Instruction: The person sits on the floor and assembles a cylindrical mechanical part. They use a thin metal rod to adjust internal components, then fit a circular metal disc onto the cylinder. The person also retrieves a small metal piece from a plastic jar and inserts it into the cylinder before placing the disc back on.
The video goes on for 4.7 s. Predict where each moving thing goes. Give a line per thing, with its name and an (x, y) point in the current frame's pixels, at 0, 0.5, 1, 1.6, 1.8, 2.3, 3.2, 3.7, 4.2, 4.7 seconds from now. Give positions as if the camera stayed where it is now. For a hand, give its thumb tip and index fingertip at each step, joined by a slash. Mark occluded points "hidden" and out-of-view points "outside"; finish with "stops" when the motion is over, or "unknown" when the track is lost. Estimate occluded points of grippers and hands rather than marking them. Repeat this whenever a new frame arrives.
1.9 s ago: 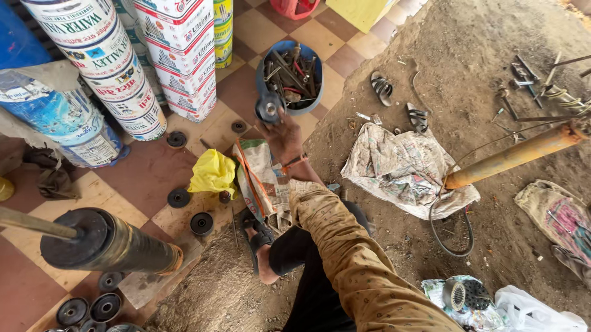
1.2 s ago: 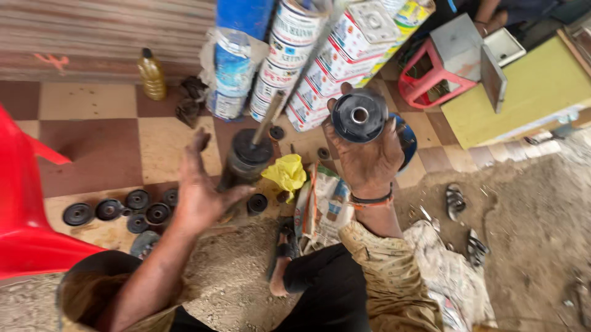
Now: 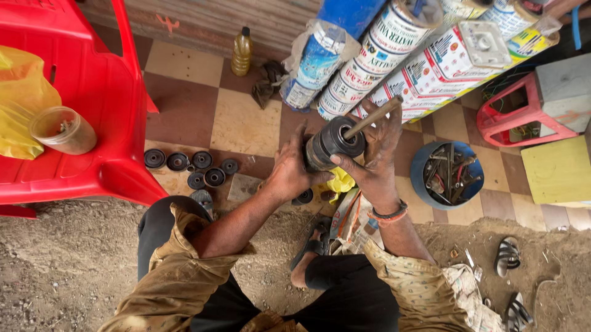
black round housing disc with metal bush: (346, 136) (343, 138) (337, 138) (338, 138) (338, 138) (338, 138) (313, 132) (316, 132) (315, 131) (336, 138)
black cylindrical pump assembly with shaft: (321, 151) (320, 152) (321, 153) (316, 164) (316, 164) (316, 164) (304, 167) stops
left hand: (331, 180)/(299, 121) (332, 181)/(300, 122) (332, 181)/(302, 122) (331, 154)/(297, 93) (309, 74)/(314, 24) (315, 78)/(325, 44) (292, 136)/(287, 107) (298, 135)/(295, 105) (299, 133)/(296, 103) (250, 121)/(244, 107)
right hand: (331, 158)/(399, 100) (333, 165)/(398, 121) (328, 167)/(357, 111) (434, 148)/(417, 99) (525, 111)/(475, 56) (414, 98)/(386, 57) (358, 149)/(349, 135) (360, 151)/(349, 138) (369, 153)/(360, 138) (386, 153)/(387, 147)

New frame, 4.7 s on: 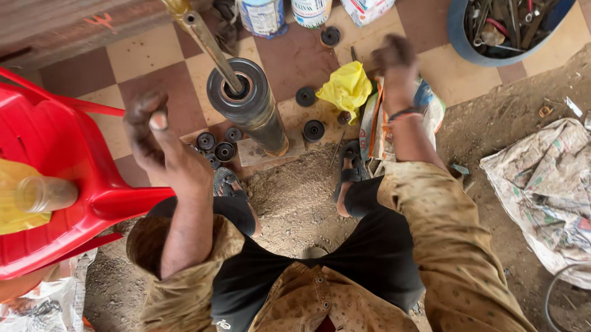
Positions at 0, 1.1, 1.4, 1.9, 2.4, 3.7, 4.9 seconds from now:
flat black impeller disc: (314, 130) (314, 130) (340, 129) (326, 168) outside (237, 76) (182, 120)
left hand: (161, 113)/(156, 96) (212, 154)/(182, 129) (310, 188)/(296, 161) (317, 182)/(316, 164) (223, 6)/outside (195, 78)/(180, 56) (115, 112)/(106, 69)
right hand: (386, 39)/(387, 30) (327, 106)/(325, 105) (360, 129)/(337, 112) (349, 165)/(324, 144) (338, 156)/(317, 138) (378, 131)/(367, 129) (337, 148)/(336, 152)

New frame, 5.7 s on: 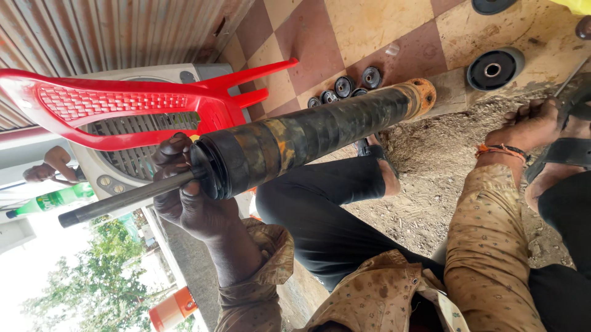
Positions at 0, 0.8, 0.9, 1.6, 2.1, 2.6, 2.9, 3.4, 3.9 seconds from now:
flat black impeller disc: (205, 170) (192, 163) (192, 162) (216, 163) stops
black cylindrical pump assembly with shaft: (309, 136) (298, 131) (296, 131) (318, 133) (318, 133) (319, 130) (318, 130) (316, 132) (313, 132)
left hand: (192, 188)/(183, 168) (163, 184)/(146, 153) (161, 182)/(149, 152) (180, 192)/(167, 175) (175, 193)/(165, 175) (177, 190)/(167, 173) (174, 190)/(165, 174) (175, 191)/(166, 175) (163, 194)/(153, 173)
right hand: (575, 83)/(559, 85) (453, 94)/(447, 92) (439, 97)/(439, 92) (436, 86)/(438, 85) (441, 80)/(440, 86) (441, 79)/(438, 91) (441, 81)/(434, 93) (445, 80)/(433, 90) (442, 82)/(431, 94)

